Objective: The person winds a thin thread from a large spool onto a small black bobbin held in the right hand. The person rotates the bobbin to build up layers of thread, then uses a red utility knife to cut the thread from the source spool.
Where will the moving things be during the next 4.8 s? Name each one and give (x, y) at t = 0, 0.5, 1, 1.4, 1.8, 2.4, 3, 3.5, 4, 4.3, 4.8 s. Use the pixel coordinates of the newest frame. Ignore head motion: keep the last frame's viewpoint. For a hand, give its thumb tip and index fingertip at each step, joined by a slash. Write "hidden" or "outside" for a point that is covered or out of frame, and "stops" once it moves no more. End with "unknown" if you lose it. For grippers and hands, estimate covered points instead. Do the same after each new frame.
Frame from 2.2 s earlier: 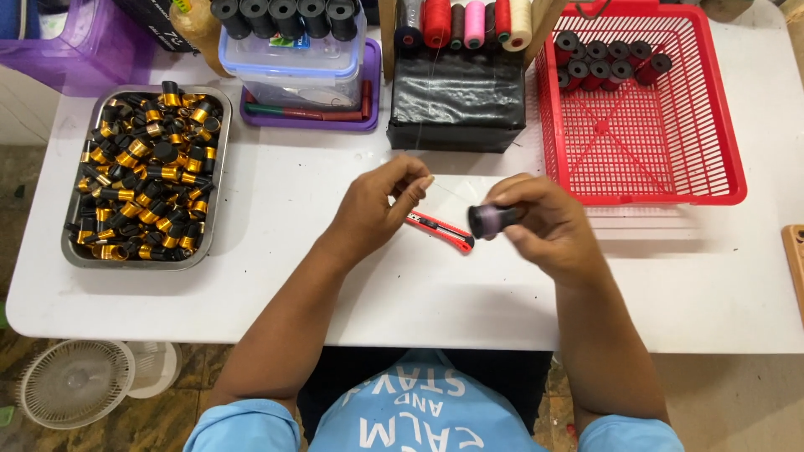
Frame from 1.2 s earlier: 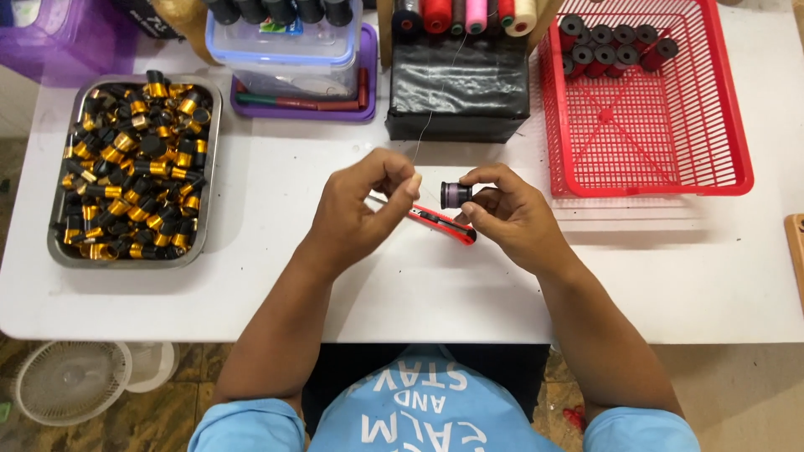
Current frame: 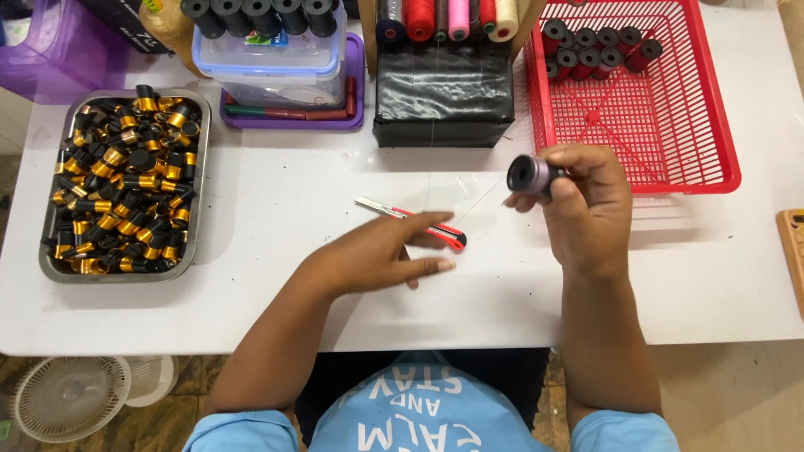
small black bobbin with pink thread: (534, 176) (493, 178) (445, 219) (452, 223) (530, 180) (469, 187) (443, 221) (461, 220) (530, 161) (515, 162) (443, 213)
left hand: (448, 269)/(450, 220) (442, 264)/(449, 258) (397, 170)/(397, 174) (407, 169)/(406, 173) (439, 219)/(439, 209) (431, 223)/(433, 218) (402, 167)/(402, 171) (409, 175)/(408, 178) (451, 253)/(458, 222) (453, 255)/(460, 250) (407, 180)/(402, 182)
right hand: (561, 181)/(558, 160) (503, 183)/(505, 166) (454, 227)/(450, 207) (460, 232)/(456, 210) (553, 185)/(549, 161) (476, 198)/(477, 175) (450, 231)/(447, 208) (474, 231)/(472, 206) (548, 165)/(551, 146) (526, 166)/(531, 149) (452, 223)/(448, 197)

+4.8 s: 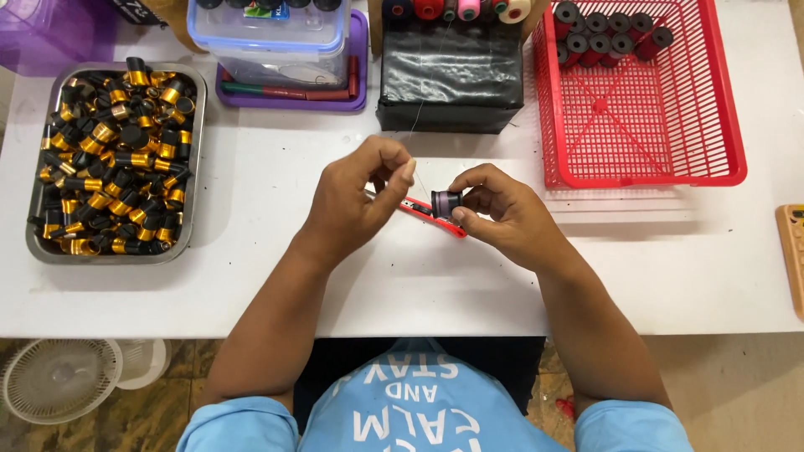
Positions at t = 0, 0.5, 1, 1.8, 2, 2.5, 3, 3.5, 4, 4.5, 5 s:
small black bobbin with pink thread: (447, 203) (447, 217) (508, 197) (472, 185) (448, 207) (451, 220) (533, 176) (473, 176) (444, 208) (472, 202) (533, 144)
left hand: (413, 169)/(407, 171) (410, 158)/(408, 160) (420, 175)/(421, 169) (432, 217)/(435, 216) (413, 177)/(410, 180) (407, 155)/(408, 159) (446, 222)/(451, 199) (444, 216)/(446, 219) (413, 166)/(411, 174) (422, 174)/(422, 181) (455, 233)/(461, 222)
right hand: (456, 215)/(453, 187) (455, 228)/(453, 206) (529, 210)/(527, 178) (478, 197)/(481, 170) (458, 221)/(455, 188) (458, 233)/(455, 206) (548, 191)/(551, 160) (477, 191)/(482, 164) (450, 222)/(448, 193) (481, 215)/(483, 183) (552, 152)/(556, 132)

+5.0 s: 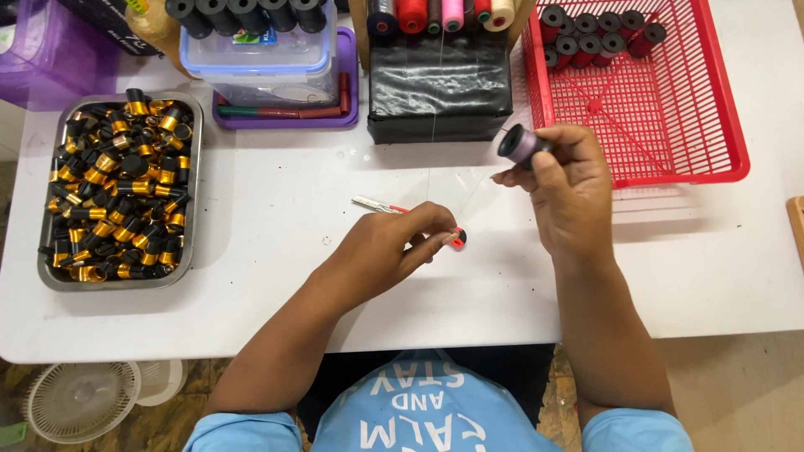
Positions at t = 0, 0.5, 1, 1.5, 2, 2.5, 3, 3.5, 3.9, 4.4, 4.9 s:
small black bobbin with pink thread: (523, 147) (446, 202) (435, 218) (442, 217) (536, 162) (503, 158) (438, 213) (450, 214) (512, 171) (482, 172) (439, 215)
left hand: (448, 239)/(454, 229) (416, 203)/(410, 202) (402, 173)/(400, 178) (402, 169)/(402, 172) (443, 225)/(445, 180) (444, 231)/(451, 227) (407, 182)/(404, 184) (405, 171)/(403, 175) (435, 213)/(434, 177) (443, 230)/(447, 226) (416, 193)/(412, 192)
right hand: (542, 154)/(545, 134) (452, 215)/(451, 187) (446, 229)/(442, 204) (452, 230)/(450, 202) (559, 174)/(559, 146) (518, 163)/(522, 144) (446, 227)/(444, 199) (459, 226)/(460, 197) (526, 184)/(529, 157) (489, 179)/(493, 157) (448, 228)/(445, 202)

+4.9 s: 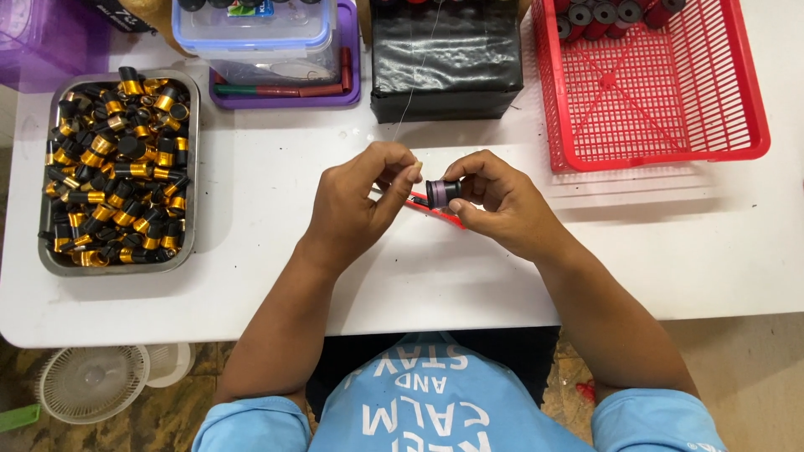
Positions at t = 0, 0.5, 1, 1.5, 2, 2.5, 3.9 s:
small black bobbin with pink thread: (442, 193) (444, 199) (475, 166) (489, 167) (498, 174) (494, 171) (499, 146)
left hand: (418, 170)/(414, 169) (414, 160)/(412, 162) (444, 192)/(452, 151) (462, 220)/(470, 163) (469, 233)/(481, 176) (466, 227)/(480, 170) (449, 206)/(456, 154)
right hand: (451, 207)/(448, 180) (455, 212)/(453, 185) (484, 178)/(476, 150) (478, 179)/(486, 144) (496, 182)/(489, 162) (498, 184)/(485, 143) (520, 155)/(507, 130)

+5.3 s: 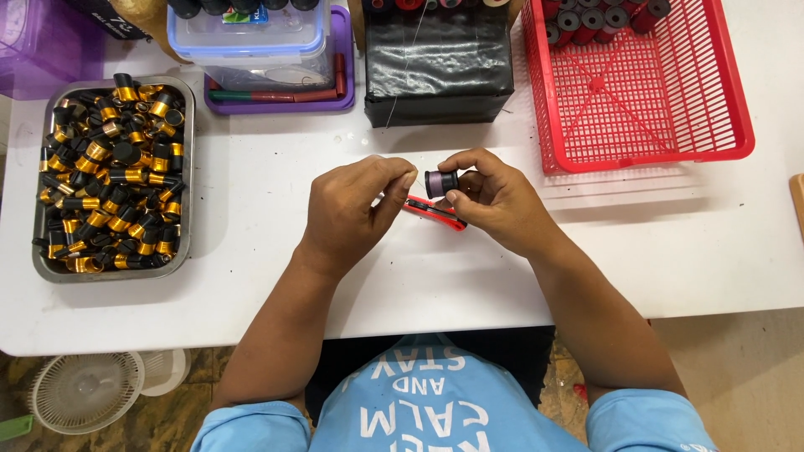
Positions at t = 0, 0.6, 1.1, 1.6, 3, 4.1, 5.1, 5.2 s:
small black bobbin with pink thread: (442, 183) (432, 197) (444, 216) (548, 144) (429, 204) (443, 217) (513, 135) (509, 138)
left hand: (414, 172)/(413, 176) (400, 159)/(402, 162) (395, 152)/(400, 158) (446, 228)/(449, 165) (393, 158)/(393, 163) (391, 155)/(391, 159) (445, 209)/(453, 206) (447, 210)/(454, 207)
right hand: (450, 203)/(441, 174) (441, 211)/(433, 186) (449, 232)/(441, 201) (567, 161)/(565, 129) (434, 220)/(428, 194) (449, 232)/(442, 203) (530, 142)/(526, 120) (524, 144)/(520, 123)

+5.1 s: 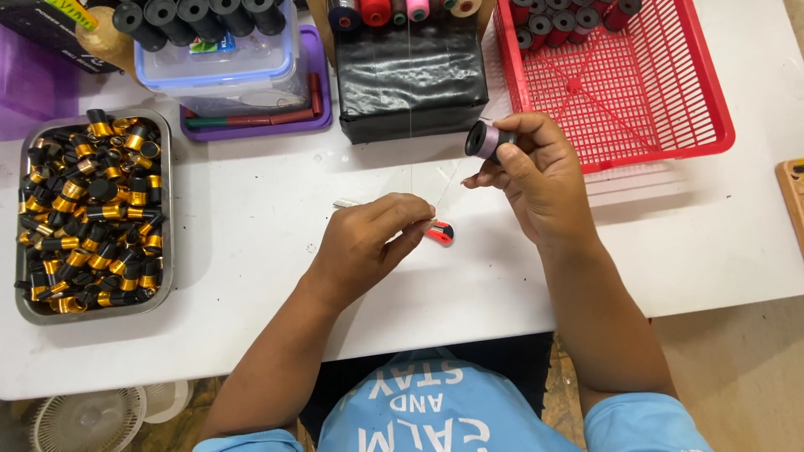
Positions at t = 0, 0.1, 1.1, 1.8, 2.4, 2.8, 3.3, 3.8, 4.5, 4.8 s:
small black bobbin with pink thread: (489, 142) (485, 145) (457, 165) (449, 161) (453, 170) (428, 238) (437, 190) (466, 160) (447, 200) (427, 268)
left hand: (425, 220)/(433, 217) (428, 220)/(434, 218) (439, 229)/(449, 211) (440, 229)/(450, 209) (420, 210)/(433, 193) (382, 183)/(392, 159) (368, 191)/(370, 191) (403, 218)/(401, 214) (401, 207)/(405, 198) (376, 185)/(382, 155)
right hand: (505, 147)/(500, 126) (499, 150)/(495, 129) (450, 178)/(466, 161) (460, 175)/(467, 135) (472, 175)/(467, 155) (441, 246)/(431, 215) (435, 211)/(441, 178) (469, 178)/(486, 151) (463, 211)/(458, 186) (442, 276)/(428, 246)

